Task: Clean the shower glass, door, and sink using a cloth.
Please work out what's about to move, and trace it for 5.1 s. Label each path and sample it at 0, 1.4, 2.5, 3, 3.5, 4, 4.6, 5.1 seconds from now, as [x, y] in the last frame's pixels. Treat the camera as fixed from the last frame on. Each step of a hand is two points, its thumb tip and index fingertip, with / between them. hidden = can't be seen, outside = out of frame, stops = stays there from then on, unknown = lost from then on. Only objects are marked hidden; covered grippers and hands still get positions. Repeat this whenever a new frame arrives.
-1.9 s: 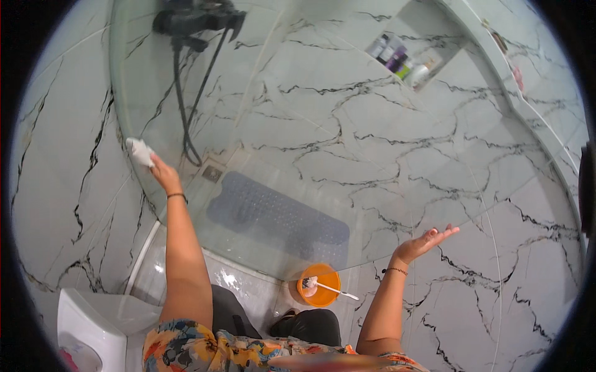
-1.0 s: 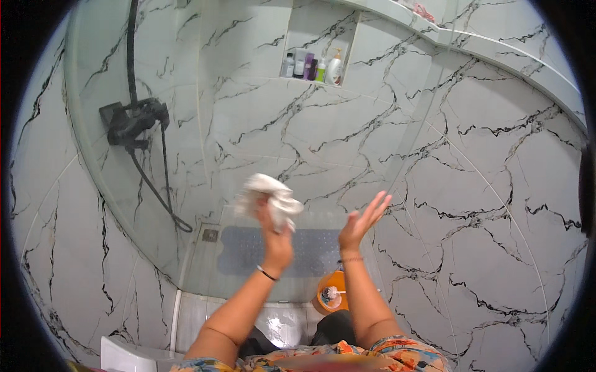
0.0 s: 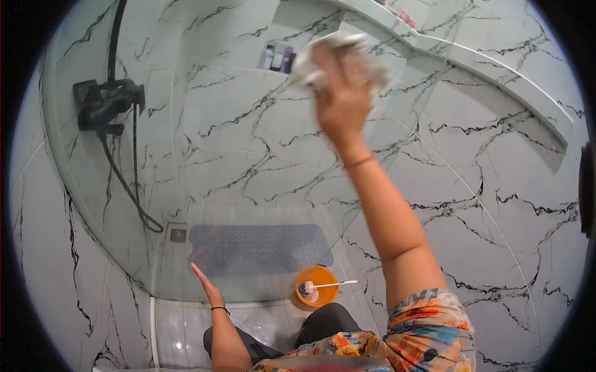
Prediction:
white cleaning cloth: [337, 61] [184, 46] [218, 174] [223, 180] [375, 34] [363, 93] [349, 113] [256, 240]
left hand: [198, 276]/[190, 266] [226, 268]/[206, 263] unknown
right hand: [312, 87]/[317, 61] [187, 64]/[154, 49] [240, 170]/[212, 162] [248, 182]/[220, 191] [351, 57]/[351, 32] [368, 108]/[358, 89] [360, 125]/[350, 112] [272, 246]/[257, 245]

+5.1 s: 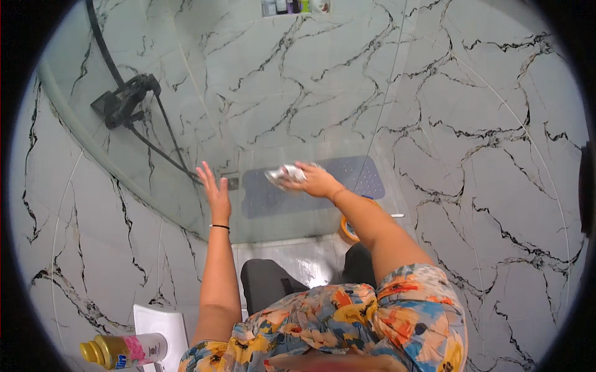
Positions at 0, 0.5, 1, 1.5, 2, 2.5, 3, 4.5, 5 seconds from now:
white cleaning cloth: [286, 175] [282, 211] [294, 45] [340, 163] [319, 175] [204, 62] [176, 90] [124, 118] [224, 214]
left hand: [228, 177]/[207, 161] [272, 206]/[276, 199] [309, 72]/[311, 49] [337, 172]/[357, 164] [319, 184]/[337, 176] [249, 69]/[229, 45] [199, 95]/[171, 82] [143, 118]/[116, 118] [210, 214]/[216, 208]
right hand: [303, 179]/[287, 179] [294, 209]/[283, 208] [385, 157]/[376, 141] [389, 167]/[363, 149] [384, 165]/[365, 146] [378, 165]/[369, 150] [375, 163]/[374, 151] unknown

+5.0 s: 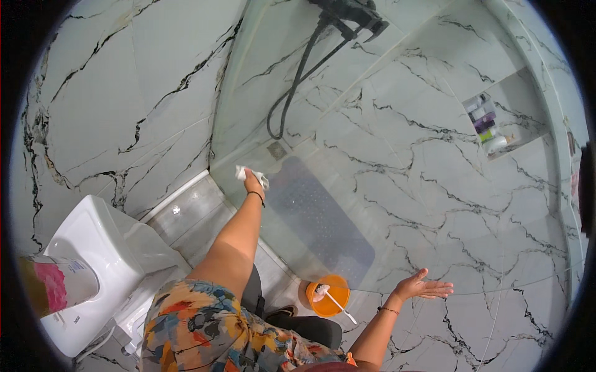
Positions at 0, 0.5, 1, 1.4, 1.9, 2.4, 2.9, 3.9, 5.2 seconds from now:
white cleaning cloth: [251, 176] [301, 138] [334, 231] [498, 217] [272, 185] [292, 187] [378, 91] [570, 218] hidden
left hand: [243, 162]/[251, 162] [309, 154]/[301, 132] [320, 235]/[334, 230] [249, 203]/[261, 197] [249, 204]/[272, 200] [253, 201]/[274, 199] [320, 187]/[293, 147] [421, 195]/[432, 128] unknown

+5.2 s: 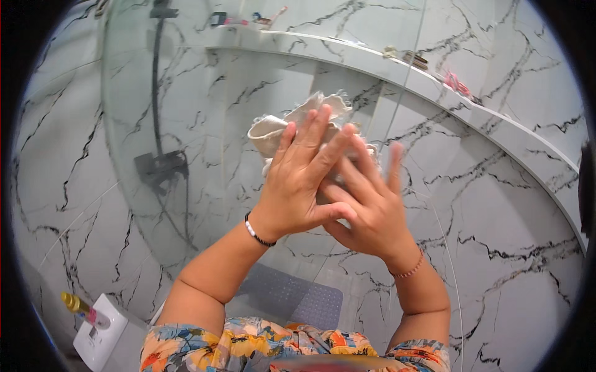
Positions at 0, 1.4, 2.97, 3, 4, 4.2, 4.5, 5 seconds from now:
white cleaning cloth: [296, 130] [113, 107] [165, 217] [174, 216] [228, 286] [252, 290] [222, 287] [216, 280]
left hand: [360, 214]/[356, 136] [118, 108]/[114, 99] [168, 210]/[160, 206] [176, 214]/[165, 207] [229, 283]/[224, 283] [260, 287]/[243, 279] [221, 281]/[222, 281] [213, 278]/[213, 276]

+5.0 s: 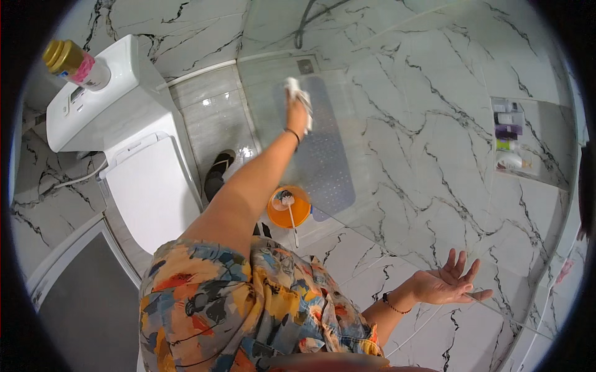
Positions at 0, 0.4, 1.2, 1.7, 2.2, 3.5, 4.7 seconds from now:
white cleaning cloth: [299, 100] [311, 79] [281, 15] [446, 36] [478, 196] [545, 276] hidden
left hand: [300, 97]/[299, 92] [311, 74]/[303, 59] [281, 3]/[286, 7] [442, 75]/[456, 31] [465, 223]/[494, 179] [410, 223]/[467, 216] [420, 235]/[466, 212]
right hand: [475, 285]/[489, 285] [471, 300]/[480, 290] [462, 314]/[468, 304] [453, 301]/[458, 293] [396, 293]/[429, 295] [548, 284]/[553, 273] unknown

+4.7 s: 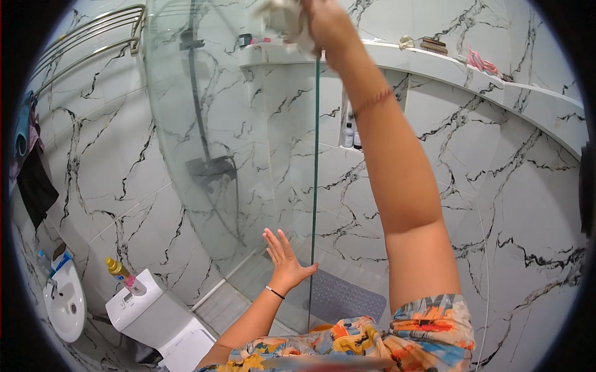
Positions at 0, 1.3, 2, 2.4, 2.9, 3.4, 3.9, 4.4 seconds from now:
white cleaning cloth: [287, 20] [306, 271] [268, 347] outside hidden hidden hidden hidden
left hand: [316, 265]/[275, 229] [299, 291]/[280, 261] unknown
right hand: [294, 11]/[286, 11] [314, 279]/[311, 270] [269, 350]/[267, 345] outside unknown

